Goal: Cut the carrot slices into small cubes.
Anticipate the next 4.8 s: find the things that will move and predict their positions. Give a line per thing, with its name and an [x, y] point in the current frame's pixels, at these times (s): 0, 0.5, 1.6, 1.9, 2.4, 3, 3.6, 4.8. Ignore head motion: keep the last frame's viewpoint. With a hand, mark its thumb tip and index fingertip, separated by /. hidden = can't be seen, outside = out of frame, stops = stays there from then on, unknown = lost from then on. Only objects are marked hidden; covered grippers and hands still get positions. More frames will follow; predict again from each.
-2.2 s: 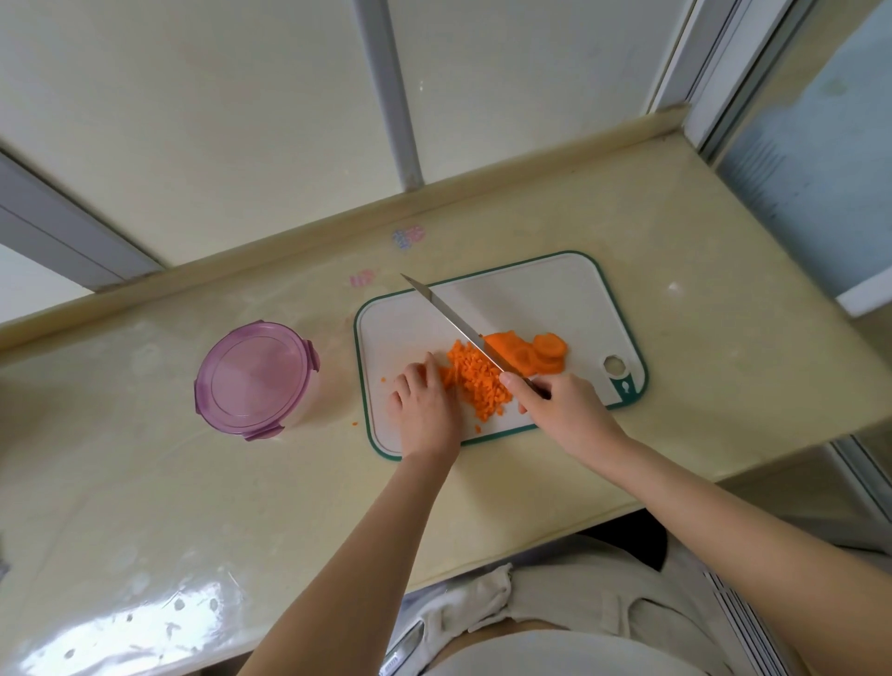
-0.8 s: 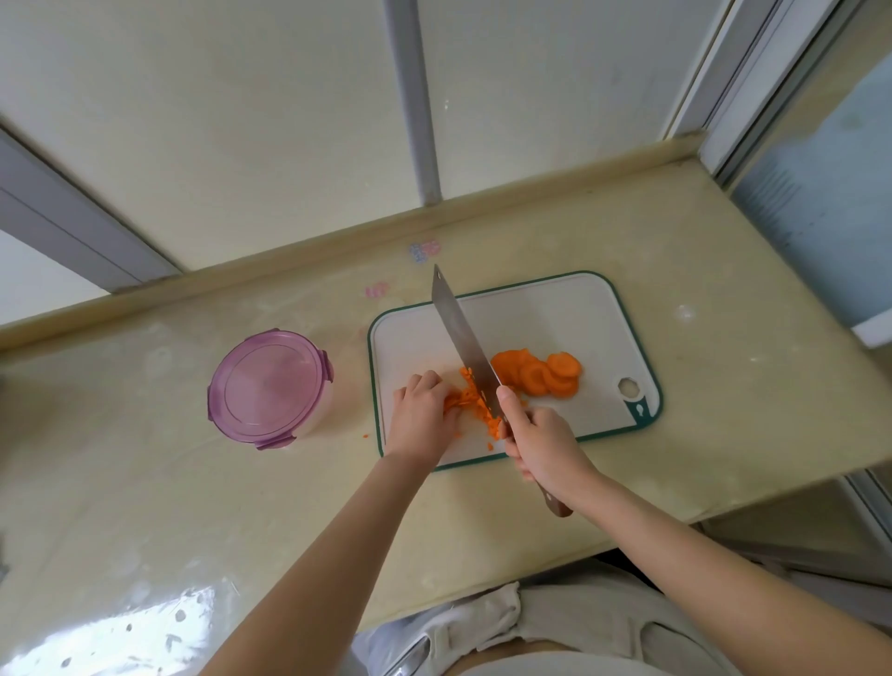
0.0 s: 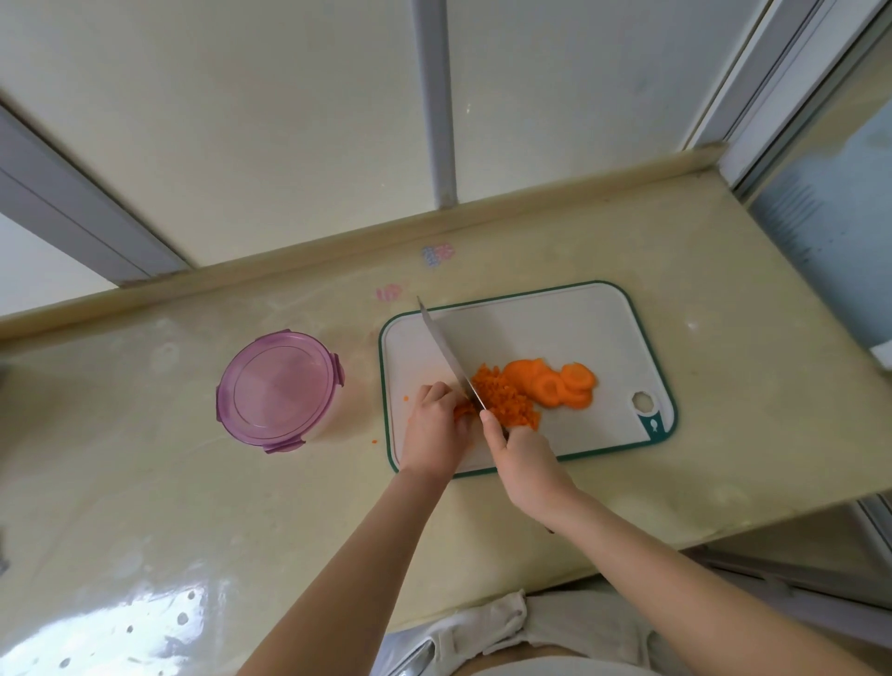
left hand: [460, 411]/[466, 402] [464, 412]/[466, 389] [468, 418]/[447, 372] [458, 421]/[445, 390] [446, 423]/[443, 402] [442, 426]/[445, 413] [437, 422]/[446, 412] [450, 422]/[450, 410]

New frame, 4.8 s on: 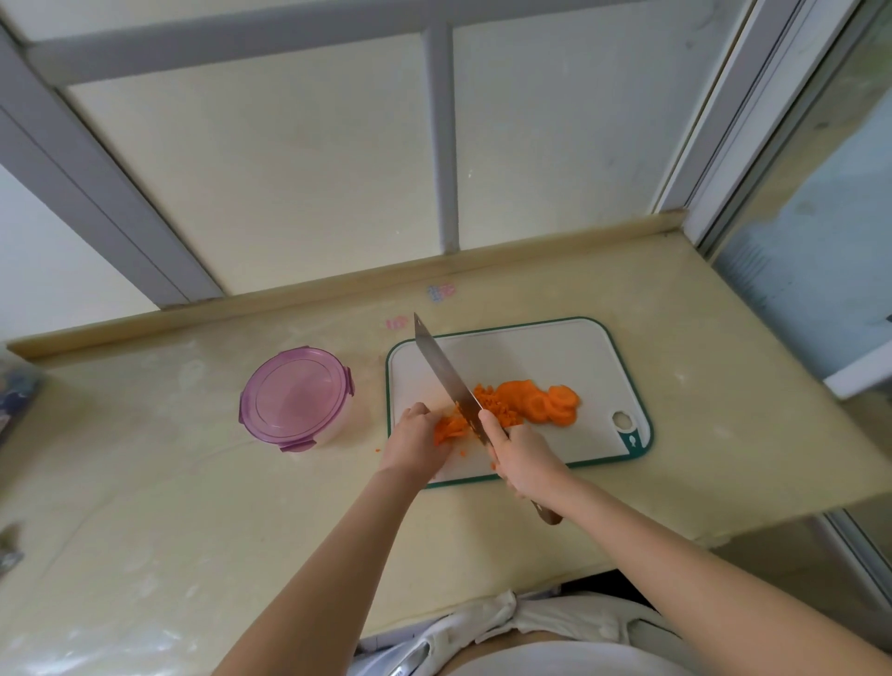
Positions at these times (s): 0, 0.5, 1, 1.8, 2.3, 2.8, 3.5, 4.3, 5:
kitchen knife with wooden handle: [463, 396] [461, 419] [447, 408] [462, 399] [455, 415] [444, 408] [459, 401] [448, 407] [463, 397]
left hand: [447, 433]/[448, 424] [442, 428]/[444, 425] [442, 429]/[442, 427] [443, 432]/[437, 407] [434, 435]/[439, 423] [432, 435]/[436, 422] [434, 435]/[440, 425] [431, 433]/[439, 435] [432, 430]/[442, 433]
right hand: [479, 408]/[495, 462] [479, 432]/[496, 480] [464, 433]/[486, 474] [484, 407]/[496, 460] [473, 424]/[490, 476] [463, 428]/[478, 472] [483, 410]/[495, 457] [468, 420]/[489, 472] [482, 407]/[496, 455]

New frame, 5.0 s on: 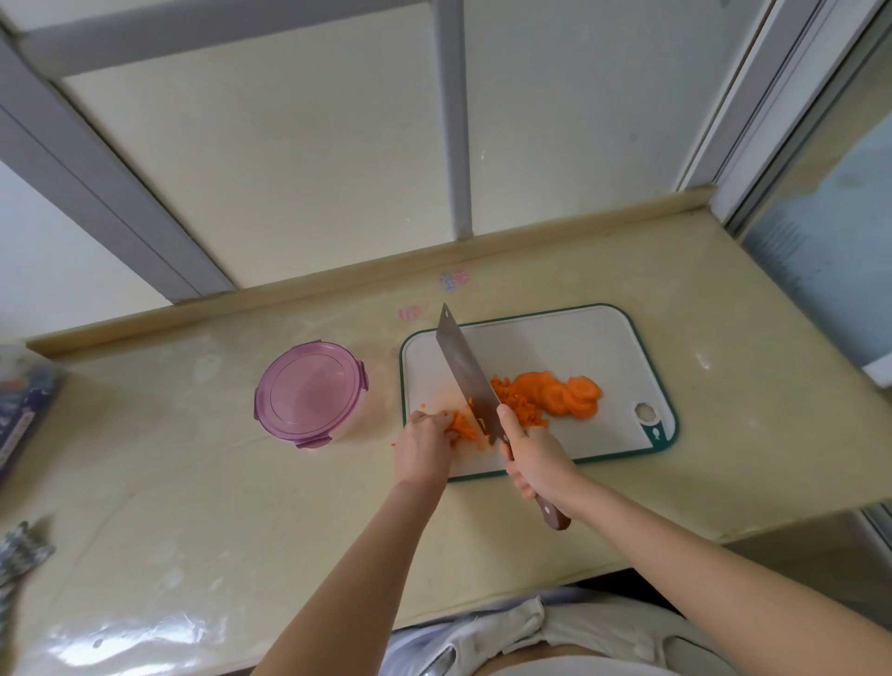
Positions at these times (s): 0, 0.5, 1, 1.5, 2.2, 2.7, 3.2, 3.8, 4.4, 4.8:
kitchen knife with wooden handle: [479, 392] [471, 411] [457, 397] [465, 397] [465, 412] [455, 402] [469, 387] [465, 412] [456, 399] [490, 387]
left hand: [448, 425]/[458, 427] [447, 427]/[456, 431] [447, 425]/[454, 427] [452, 427]/[455, 411] [446, 434]/[450, 432] [447, 447]/[450, 443] [445, 436]/[451, 434] [446, 434]/[451, 434] [449, 434]/[452, 436] [452, 430]/[455, 424]
right hand: [500, 402]/[515, 452] [493, 423]/[506, 474] [475, 415]/[488, 453] [484, 404]/[503, 451] [484, 422]/[500, 475] [474, 419]/[492, 464] [490, 396]/[506, 447] [487, 422]/[505, 474] [475, 409]/[493, 462] [512, 396]/[525, 447]

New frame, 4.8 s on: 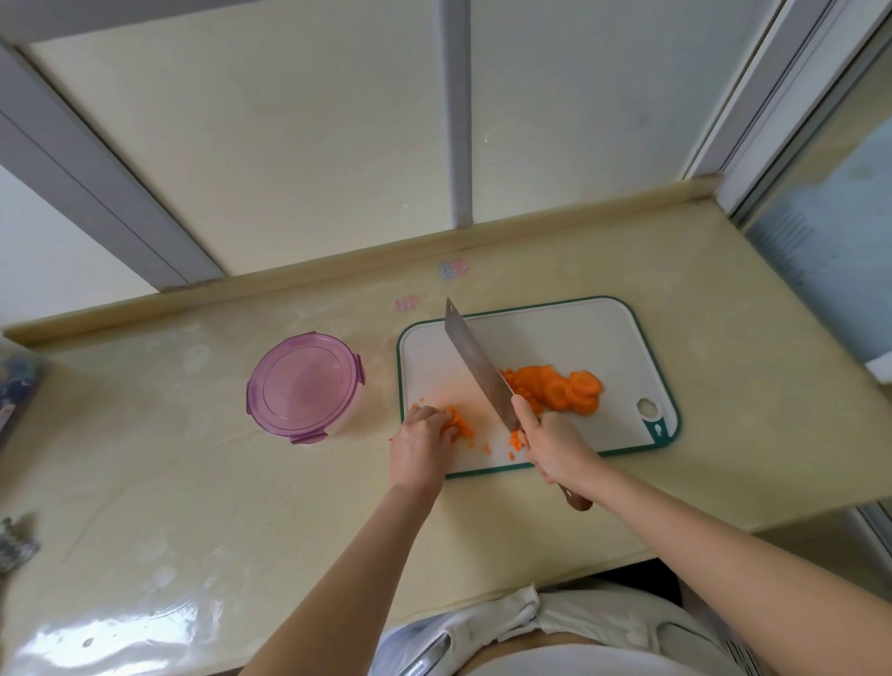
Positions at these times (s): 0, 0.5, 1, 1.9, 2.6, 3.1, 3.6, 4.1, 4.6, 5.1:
kitchen knife with wooden handle: [492, 383] [482, 391] [470, 408] [486, 387] [465, 406] [454, 399] [472, 389] [497, 386] [483, 399] [470, 404]
left hand: [451, 425]/[454, 419] [454, 426]/[454, 416] [448, 426]/[454, 428] [452, 424]/[459, 415] [441, 414]/[448, 407] [448, 426]/[451, 418] [462, 438]/[452, 407] [466, 430]/[459, 396] [466, 428]/[454, 404] [463, 429]/[459, 413]
right hand: [514, 392]/[527, 444] [505, 401]/[516, 456] [489, 420]/[508, 475] [505, 399]/[514, 454] [483, 420]/[504, 475] [473, 416]/[499, 467] [497, 397]/[511, 447] [517, 396]/[527, 445] [505, 412]/[515, 467] [490, 421]/[513, 473]

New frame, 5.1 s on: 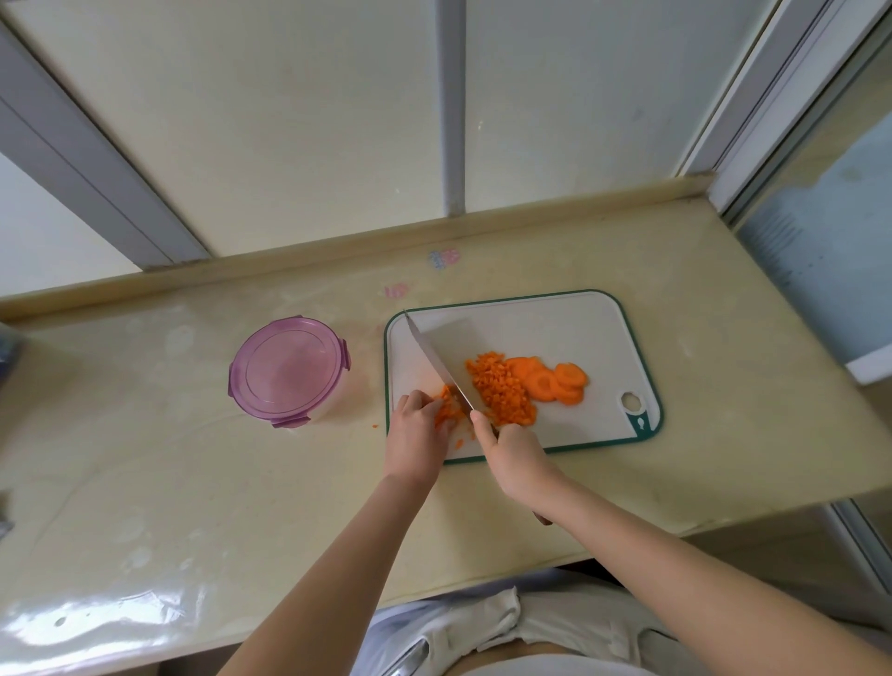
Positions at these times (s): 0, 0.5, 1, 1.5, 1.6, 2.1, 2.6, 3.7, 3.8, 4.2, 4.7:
kitchen knife with wooden handle: [454, 392] [478, 373] [456, 390] [457, 385] [461, 383] [456, 394] [451, 394] [455, 383] [459, 379] [471, 375] [468, 383]
left hand: [448, 417]/[444, 401] [451, 417]/[448, 386] [450, 414]/[447, 386] [449, 417]/[446, 388] [449, 416]/[445, 389] [444, 426]/[433, 393] [439, 422]/[442, 394] [446, 413]/[437, 379] [447, 410]/[440, 383] [447, 421]/[455, 381] [447, 415]/[444, 379]
right hand: [474, 409]/[494, 462] [498, 386]/[506, 439] [476, 403]/[498, 456] [480, 398]/[500, 449] [486, 393]/[501, 444] [478, 407]/[494, 461] [473, 407]/[502, 458] [476, 393]/[496, 444] [478, 389]/[496, 441] [492, 386]/[505, 441] [490, 391]/[501, 445]

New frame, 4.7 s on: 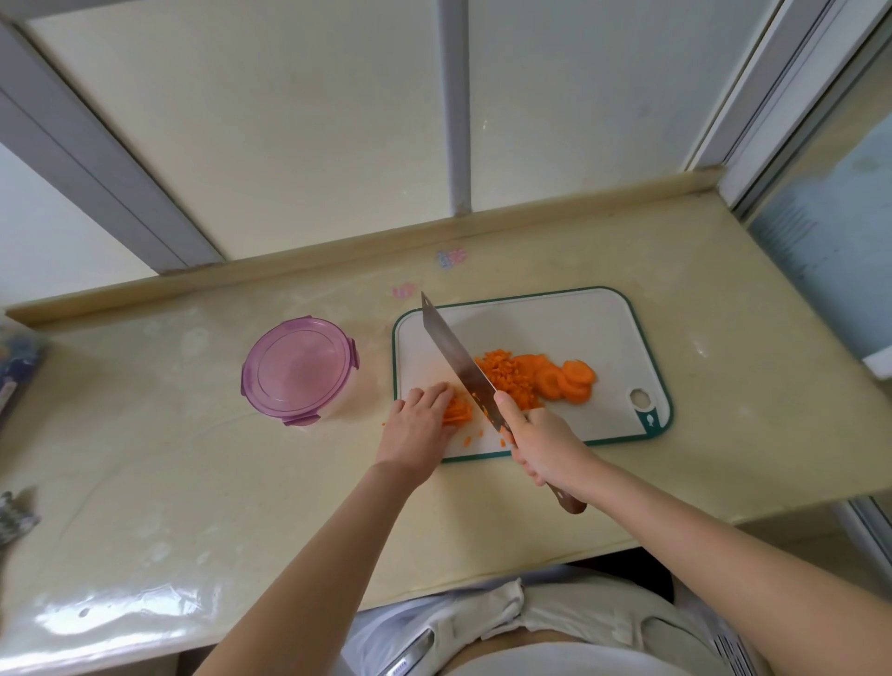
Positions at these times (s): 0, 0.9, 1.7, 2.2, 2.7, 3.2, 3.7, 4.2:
kitchen knife with wooden handle: [475, 381] [452, 394] [472, 378] [459, 380] [470, 383] [461, 396] [451, 394] [475, 383]
left hand: [455, 413]/[452, 378] [448, 416]/[447, 408] [453, 413]/[455, 394] [454, 415]/[455, 395] [458, 416]/[440, 370] [444, 424]/[447, 414] [445, 423]/[447, 419] [459, 415]/[464, 411]
right hand: [496, 388]/[509, 442] [472, 413]/[490, 458] [494, 391]/[505, 448] [479, 404]/[496, 449] [492, 396]/[503, 451] [479, 412]/[496, 465] [470, 417]/[487, 456] [497, 397]/[501, 451]

